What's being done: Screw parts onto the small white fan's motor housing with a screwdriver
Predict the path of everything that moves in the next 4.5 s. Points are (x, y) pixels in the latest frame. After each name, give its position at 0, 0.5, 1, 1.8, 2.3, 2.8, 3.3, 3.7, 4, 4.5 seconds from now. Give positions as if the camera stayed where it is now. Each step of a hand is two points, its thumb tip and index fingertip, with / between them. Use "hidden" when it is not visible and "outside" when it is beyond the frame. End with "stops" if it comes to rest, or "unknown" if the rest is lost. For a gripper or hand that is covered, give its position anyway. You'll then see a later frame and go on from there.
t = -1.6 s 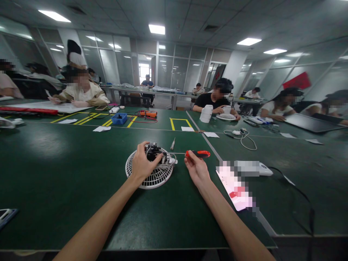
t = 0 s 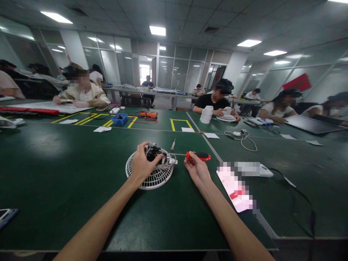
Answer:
right hand: (188, 151)/(193, 153) (191, 149)/(195, 150) (187, 153)/(194, 153) (187, 153)/(195, 154) (190, 151)/(194, 152) (193, 151)/(196, 153) (192, 156)/(198, 153) (193, 157)/(197, 151) (194, 155)/(197, 151) (190, 149)/(196, 153)

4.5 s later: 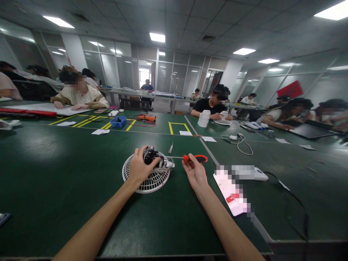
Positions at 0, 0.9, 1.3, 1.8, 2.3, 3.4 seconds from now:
right hand: (188, 153)/(193, 157) (188, 162)/(193, 156) (188, 161)/(193, 155) (188, 155)/(192, 155) (186, 155)/(190, 156) (184, 156)/(187, 157)

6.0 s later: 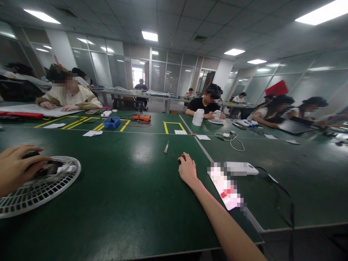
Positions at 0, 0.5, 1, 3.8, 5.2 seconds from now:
right hand: (182, 165)/(177, 161) (182, 164)/(177, 161) (182, 164)/(178, 161) (170, 169)/(167, 171) (169, 167)/(164, 165)

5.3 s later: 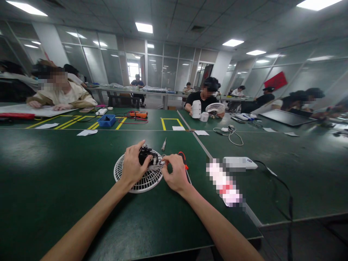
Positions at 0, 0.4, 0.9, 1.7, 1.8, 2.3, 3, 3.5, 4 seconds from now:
red and black screwdriver: (185, 165) (185, 165) (185, 165) (185, 165) (185, 165) (182, 160) (174, 157) (174, 156) (178, 154)
left hand: (149, 155)/(145, 141) (151, 157)/(148, 145) (152, 161)/(154, 149) (153, 165)/(160, 164) (153, 165)/(158, 164) (152, 162)/(149, 164) (151, 161)/(148, 162) stops
right hand: (165, 165)/(160, 163) (164, 165)/(159, 163) (161, 165)/(157, 160) (160, 166)/(161, 153) (161, 164)/(161, 153) (178, 164)/(181, 155) (172, 155)/(179, 145) (175, 152)/(181, 145) (180, 150)/(186, 148)

